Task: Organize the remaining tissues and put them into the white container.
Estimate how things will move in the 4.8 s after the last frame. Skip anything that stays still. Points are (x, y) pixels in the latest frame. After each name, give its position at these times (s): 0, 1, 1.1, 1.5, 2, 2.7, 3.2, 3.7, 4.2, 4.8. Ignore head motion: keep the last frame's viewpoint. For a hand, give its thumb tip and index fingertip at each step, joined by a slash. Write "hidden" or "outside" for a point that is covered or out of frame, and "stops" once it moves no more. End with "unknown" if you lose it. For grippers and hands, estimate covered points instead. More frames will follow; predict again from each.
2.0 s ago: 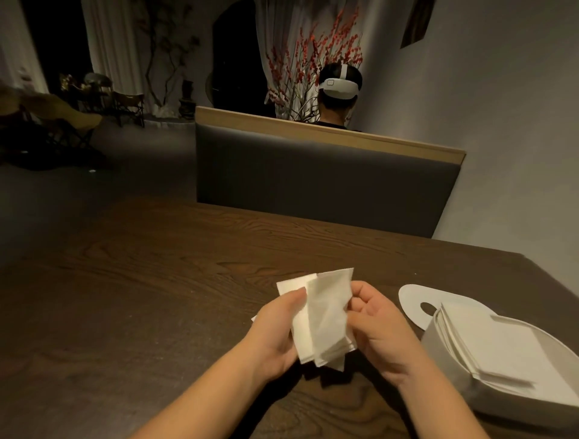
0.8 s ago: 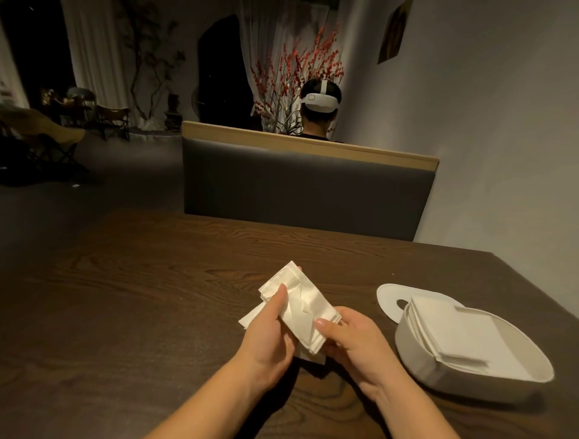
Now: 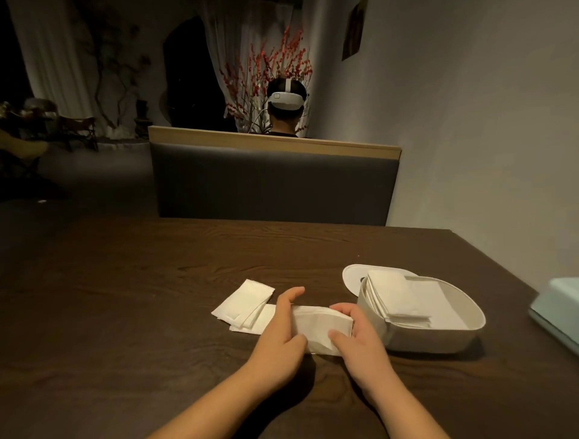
stack of folded white tissues: (318, 329) (320, 334) (320, 334) (323, 334) (330, 345) (451, 283) (434, 301) stops
left hand: (300, 338)/(308, 290) (298, 329)/(298, 304) (298, 329)/(300, 312) (301, 335)/(301, 328) (313, 322)/(317, 320) (411, 289)/(406, 266) (410, 302)/(402, 279) (368, 271)/(369, 272) (247, 287)/(250, 284) (249, 315)/(241, 306)
right hand: (330, 336)/(327, 311) (339, 336)/(333, 314) (339, 334)/(333, 314) (333, 332)/(332, 320) (343, 352)/(336, 340) (454, 277)/(447, 278) (441, 291)/(438, 295) (365, 269)/(363, 267) (280, 299)/(279, 291) (281, 323)/(280, 316)

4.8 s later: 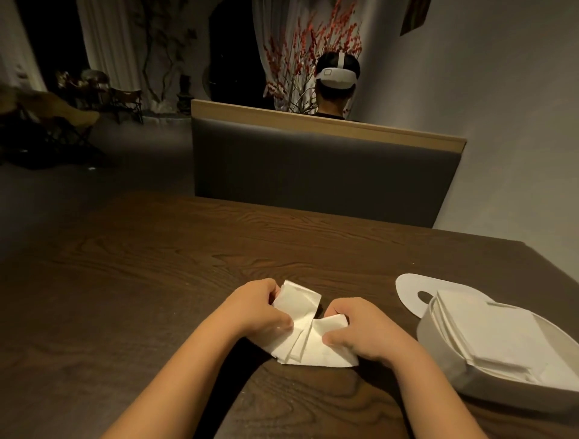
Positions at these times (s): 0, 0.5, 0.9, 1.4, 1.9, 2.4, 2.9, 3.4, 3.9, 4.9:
fanned pile of white tissues: (287, 319) (283, 280) (302, 309) (313, 304) (314, 290) (318, 305) (317, 303) (320, 298) (321, 298) (315, 296)
folded white tissue: (324, 346) (351, 288) (340, 329) hidden hidden hidden hidden hidden hidden hidden
left hand: (289, 323)/(280, 309) (284, 272)/(293, 267) (330, 309)/(330, 292) (311, 294)/(319, 274) (299, 286)/(294, 261) (306, 305)/(301, 249) (299, 305)/(295, 246) (300, 302)/(302, 255) (304, 311)/(304, 249) (304, 281)/(305, 277)
right hand: (325, 337)/(325, 330) (355, 272)/(360, 261) (327, 296)/(331, 284) (340, 273)/(341, 269) (329, 295)/(329, 283) (329, 308)/(331, 270) (333, 313)/(331, 274) (339, 302)/(340, 274) (330, 308)/(338, 267) (323, 313)/(323, 296)

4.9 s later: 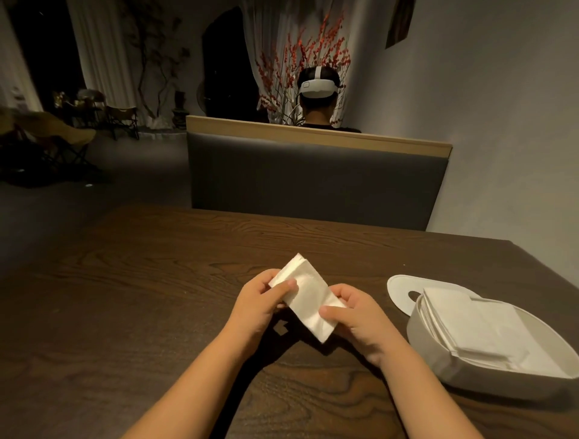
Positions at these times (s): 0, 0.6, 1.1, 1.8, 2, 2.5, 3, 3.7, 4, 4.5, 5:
fanned pile of white tissues: (308, 297) (301, 323) (297, 330) (296, 334) (294, 336) (284, 292) (310, 300) (315, 300) (314, 318) (358, 314) (444, 346)
left hand: (297, 283)/(297, 280) (306, 285)/(323, 298) (299, 276)/(330, 307) (298, 275)/(329, 310) (305, 281)/(329, 310) (275, 268)/(295, 259) (297, 306)/(295, 260) (307, 308)/(296, 259) (307, 302)/(313, 303) (376, 284)/(378, 290) (489, 318)/(479, 317)
right hand: (317, 313)/(316, 297) (311, 296)/(306, 285) (308, 303)/(305, 295) (315, 292)/(300, 283) (315, 293)/(301, 281) (302, 308)/(303, 298) (318, 309)/(318, 281) (324, 310)/(325, 273) (331, 298)/(332, 273) (374, 282)/(378, 271) (479, 302)/(483, 310)

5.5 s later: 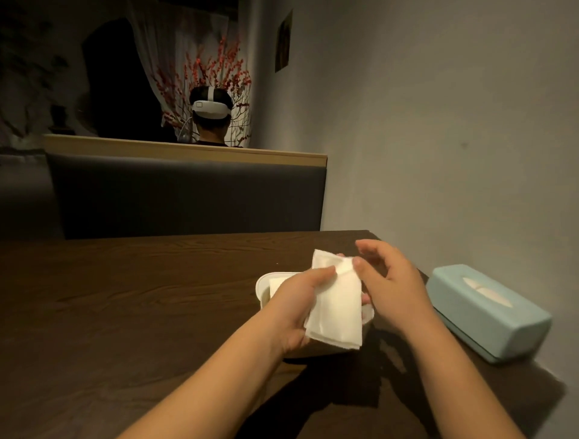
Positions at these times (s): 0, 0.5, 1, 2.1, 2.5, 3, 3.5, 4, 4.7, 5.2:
fanned pile of white tissues: (336, 300) (349, 285) (332, 303) (334, 306) (334, 306) hidden hidden hidden hidden hidden
white oval lid with two holes: (273, 278) (273, 278) (273, 278) (305, 263) (320, 239) (316, 299) (315, 303) (317, 305) (311, 302) (312, 303)
left hand: (341, 275)/(337, 276) (313, 241)/(303, 223) (284, 256)/(278, 242) (269, 258)/(263, 254) (288, 239)/(267, 215) (282, 300)/(259, 270) (287, 296)/(272, 272) (325, 335)/(301, 285) (325, 326)/(299, 287) (330, 329)/(303, 276)
right hand: (352, 256)/(352, 241) (352, 284)/(349, 275) (326, 287)/(340, 266) (343, 256)/(342, 260) (358, 231)/(361, 218) (351, 288)/(357, 269) (349, 296)/(355, 284) (347, 296)/(351, 285) (313, 303)/(315, 274) (313, 305)/(312, 274)

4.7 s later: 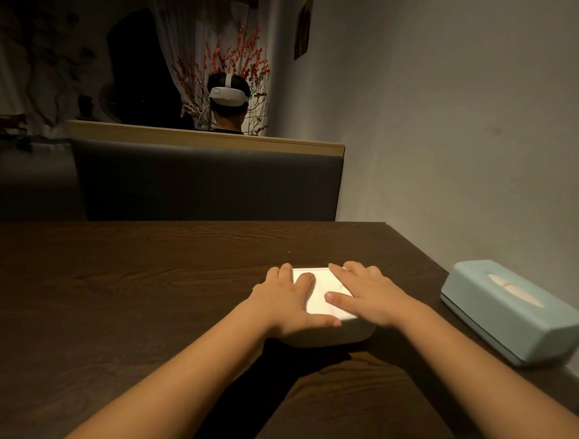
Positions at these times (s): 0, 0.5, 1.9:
white oval lid with two holes: (323, 291) (324, 293) (399, 245)
white oval container: (324, 310) (324, 310) (397, 253)
left hand: (337, 317)/(311, 277) (342, 320)/(316, 265) (383, 286)/(385, 251)
right hand: (325, 293)/(328, 264) (325, 295)/(325, 263) (388, 269)/(382, 243)

